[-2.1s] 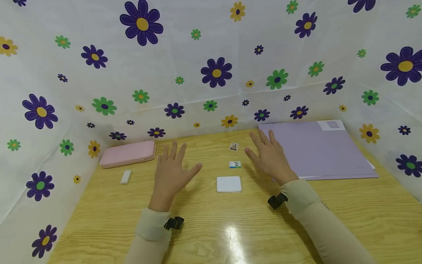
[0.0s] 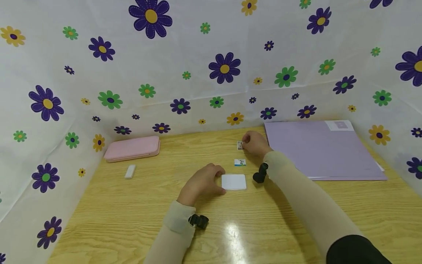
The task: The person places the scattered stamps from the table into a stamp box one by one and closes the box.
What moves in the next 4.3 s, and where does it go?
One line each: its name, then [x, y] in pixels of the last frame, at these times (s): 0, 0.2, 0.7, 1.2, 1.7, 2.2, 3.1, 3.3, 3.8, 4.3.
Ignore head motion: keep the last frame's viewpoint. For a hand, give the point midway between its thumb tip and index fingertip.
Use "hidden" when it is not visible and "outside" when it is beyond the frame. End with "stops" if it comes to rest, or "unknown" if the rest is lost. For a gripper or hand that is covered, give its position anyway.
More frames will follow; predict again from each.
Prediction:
brown picture stamp: [240, 145] [241, 146] [238, 146] [237, 147] [235, 154] [232, 160] [228, 174] [227, 176] [226, 179] [226, 180]
right hand: [243, 143] [243, 143] [242, 142] [240, 143] [238, 150] [235, 155] [230, 168] [230, 170] [228, 173] [228, 174]

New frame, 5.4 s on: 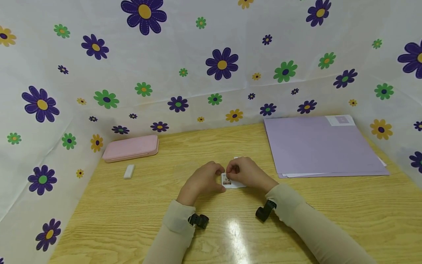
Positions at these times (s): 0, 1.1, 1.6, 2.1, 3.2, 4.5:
right hand: [228, 174] [228, 168] [231, 161] [235, 154] [242, 155] [244, 158]

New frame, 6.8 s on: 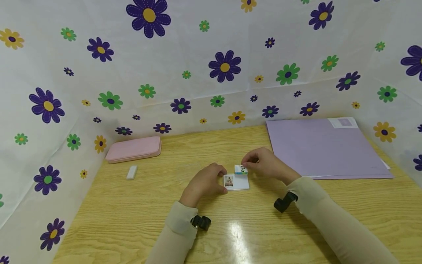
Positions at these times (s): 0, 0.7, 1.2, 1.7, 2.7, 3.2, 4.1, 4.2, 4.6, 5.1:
white stamp with blue-green stripe: [241, 169] [242, 178] [241, 180] stops
right hand: [243, 164] [241, 172] [240, 175] [239, 176] [240, 176] [241, 175] [241, 172] [242, 171] [241, 169] [234, 167]

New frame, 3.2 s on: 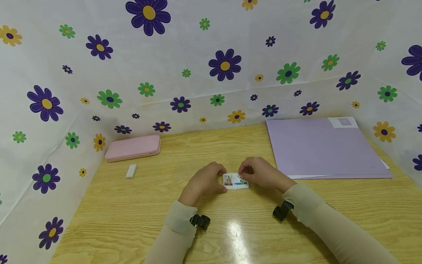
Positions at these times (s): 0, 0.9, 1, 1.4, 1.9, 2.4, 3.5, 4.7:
right hand: [240, 174] [241, 171] [241, 171] [240, 168] [233, 166] [226, 166] [208, 166] [198, 167]

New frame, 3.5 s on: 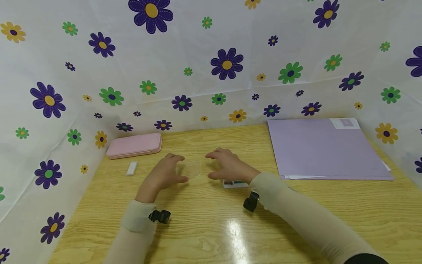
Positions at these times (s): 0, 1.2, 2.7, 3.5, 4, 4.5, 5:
clear plastic box lid: [190, 168] [190, 168] [189, 169] [195, 171] [201, 172] [211, 173] [223, 175]
left hand: [188, 167] [182, 167] [184, 169] [188, 169] [194, 170] [203, 171] [215, 173]
right hand: [208, 165] [199, 166] [199, 167] [204, 169] [211, 170] [221, 171] [233, 172]

